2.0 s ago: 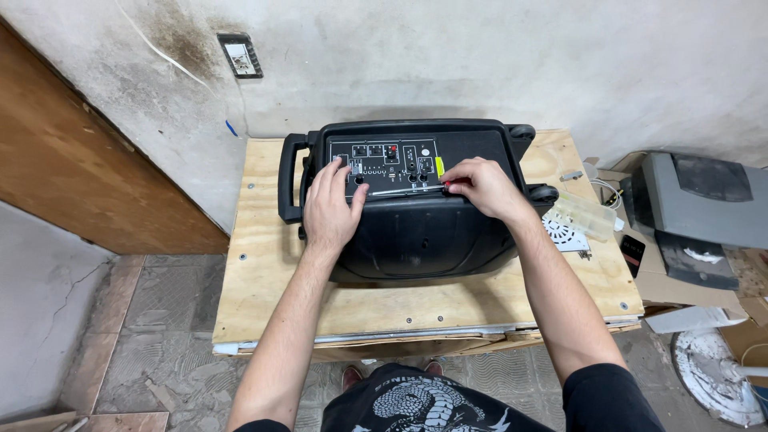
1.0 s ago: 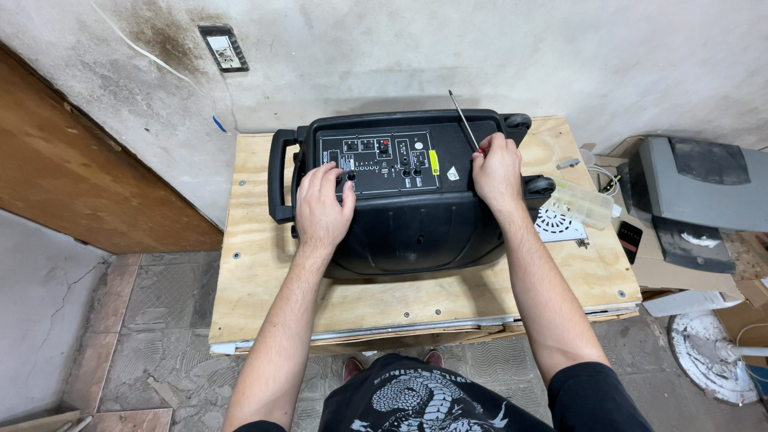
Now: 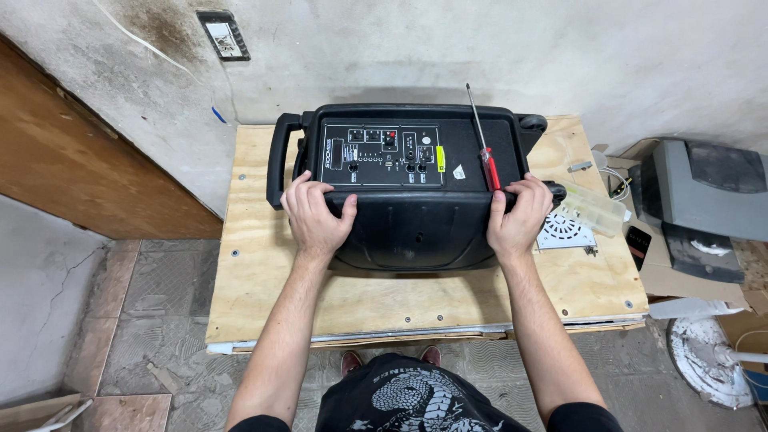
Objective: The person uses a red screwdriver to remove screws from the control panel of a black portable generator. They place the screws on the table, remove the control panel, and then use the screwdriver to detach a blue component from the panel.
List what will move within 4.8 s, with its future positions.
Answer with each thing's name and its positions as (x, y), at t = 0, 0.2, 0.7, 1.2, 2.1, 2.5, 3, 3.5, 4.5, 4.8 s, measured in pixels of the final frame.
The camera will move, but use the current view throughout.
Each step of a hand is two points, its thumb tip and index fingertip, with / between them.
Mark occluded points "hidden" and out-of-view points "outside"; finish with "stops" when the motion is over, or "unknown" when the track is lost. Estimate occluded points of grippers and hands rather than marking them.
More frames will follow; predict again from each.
black portable speaker-style housing: (410, 194) (410, 187) (410, 178) (406, 170) stops
black control panel: (383, 156) (383, 156) (383, 156) (383, 156) (380, 127) (378, 123) (378, 110) (385, 108) (471, 265) (477, 268)
small black knob: (421, 168) (421, 168) (421, 168) (421, 168) hidden hidden (413, 112) (429, 122) (507, 283) (509, 281)
small black knob: (410, 168) (410, 168) (410, 168) (410, 168) (410, 168) (406, 125) (399, 112) (412, 121) (498, 284) (501, 281)
small black knob: (353, 167) (353, 167) (353, 167) (353, 167) (353, 167) (348, 124) (339, 126) (337, 120) (454, 279) (466, 280)
left hand: (362, 193)/(334, 189) (358, 182)/(331, 178) (354, 175)/(335, 174) (355, 168)/(337, 168) (354, 151)/(347, 144) (353, 148)/(345, 142) (364, 164)/(343, 138) (369, 152)/(325, 108) (450, 297)/(444, 253) (453, 301)/(446, 258)
right hand: (493, 190)/(504, 191) (490, 186)/(499, 188) (492, 170)/(499, 174) (491, 155)/(495, 158) (422, 144)/(423, 134) (419, 136)/(422, 129) (423, 98)/(428, 78) (455, 121)/(459, 98) (525, 276)/(524, 265) (520, 274)/(517, 263)

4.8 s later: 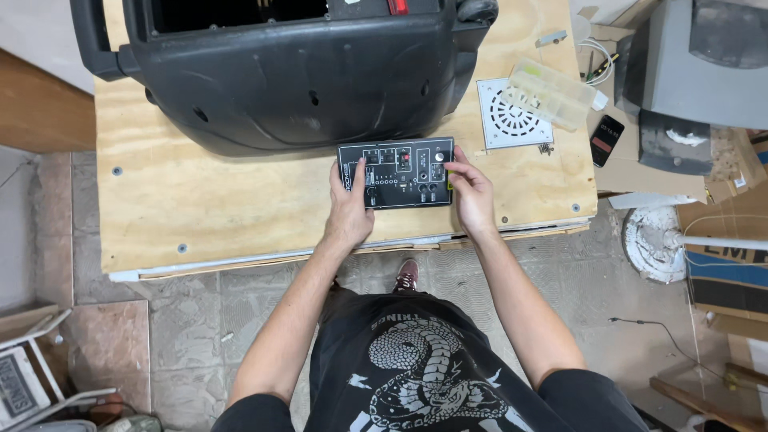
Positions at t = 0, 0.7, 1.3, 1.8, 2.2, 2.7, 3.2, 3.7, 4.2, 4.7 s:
black control panel: (396, 174) (389, 169) (385, 169) (383, 171) (381, 170) (380, 171) (381, 170) (381, 171) (387, 170) (387, 168)
small black knob: (433, 187) (425, 181) (425, 182) (425, 182) (423, 182) (422, 182) (422, 181) (423, 180) (500, 163) (510, 156)
left hand: (372, 213)/(362, 163) (360, 205)/(344, 151) stops
right hand: (451, 178)/(447, 165) (448, 168)/(442, 156) (435, 188)/(427, 194) (431, 175)/(423, 187) (421, 175)/(418, 191) (422, 176)/(420, 192) (421, 177)/(421, 192) (426, 181)/(423, 193) (501, 172)/(501, 164) (513, 161)/(519, 153)

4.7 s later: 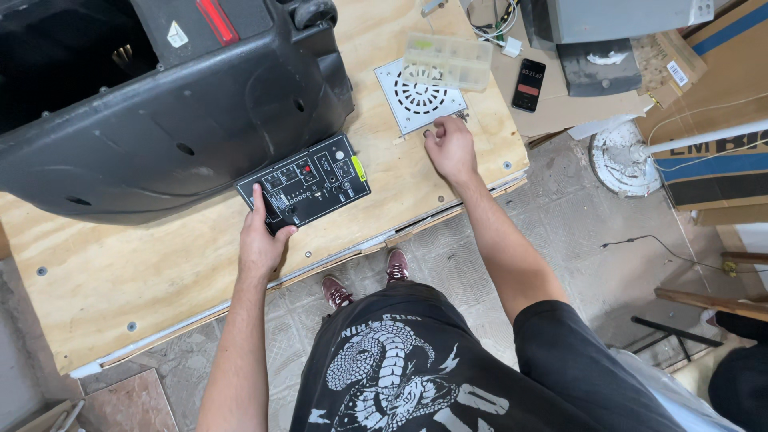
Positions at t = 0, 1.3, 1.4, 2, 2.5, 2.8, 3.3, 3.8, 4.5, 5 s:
right hand: (430, 138)/(434, 128) (459, 132)/(460, 131) (460, 132)/(461, 131) (458, 133)/(459, 133) (460, 135)/(459, 131) (458, 140)/(457, 136) (457, 140)/(459, 136) (462, 131)/(467, 126) (466, 133)/(472, 128) (374, 177)/(377, 172)

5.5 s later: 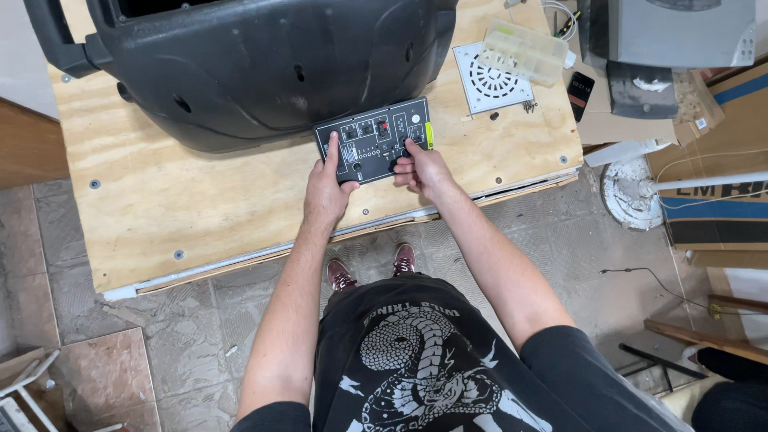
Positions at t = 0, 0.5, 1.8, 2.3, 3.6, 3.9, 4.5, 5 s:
small black knob: (403, 154) (403, 154) (403, 155) (405, 157) (505, 114) stops
right hand: (408, 143)/(401, 163) (407, 148)/(400, 160) (404, 151)/(403, 162) (409, 158)/(402, 169) (502, 121)/(502, 112) (500, 121)/(505, 107) (426, 158)/(427, 152) (417, 158)/(418, 154)

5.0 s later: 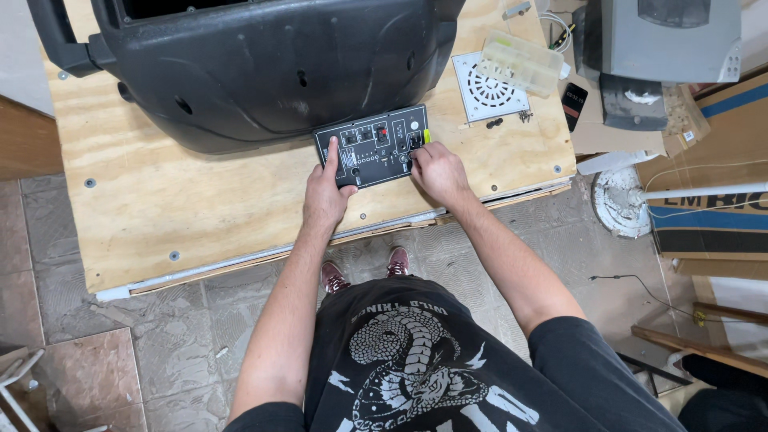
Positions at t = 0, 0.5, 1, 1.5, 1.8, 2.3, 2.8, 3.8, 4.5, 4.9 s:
right hand: (415, 165)/(415, 161) (412, 161)/(419, 164) (410, 169)/(413, 161) (404, 167)/(403, 163) (401, 166)/(403, 162) (399, 163)/(405, 165) (395, 162)/(404, 165) (349, 172)/(363, 184) (353, 175)/(358, 188) (348, 174)/(367, 186)

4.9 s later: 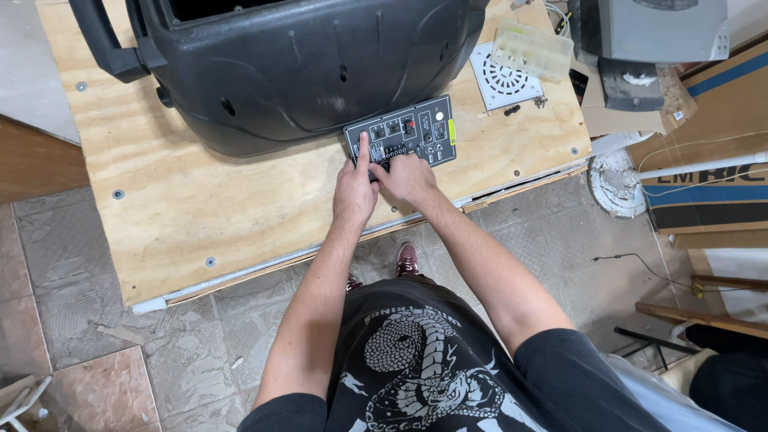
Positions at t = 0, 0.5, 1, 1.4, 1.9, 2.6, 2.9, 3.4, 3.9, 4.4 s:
black control panel: (400, 138) (401, 137) (401, 138) (404, 139) (405, 140) (404, 141) (404, 141) (406, 138) (403, 142) (403, 157)
small black knob: (382, 166) (383, 164) (398, 166) (467, 133) (533, 113) (527, 106) stops
right hand: (376, 166)/(393, 177) (382, 169)/(391, 180) (403, 168)/(395, 173) (470, 137)/(464, 130) (526, 119)/(529, 112) (525, 114)/(531, 99) (526, 114)/(532, 100) (506, 113)/(508, 103) (448, 140)/(449, 125) (448, 156)/(449, 144)

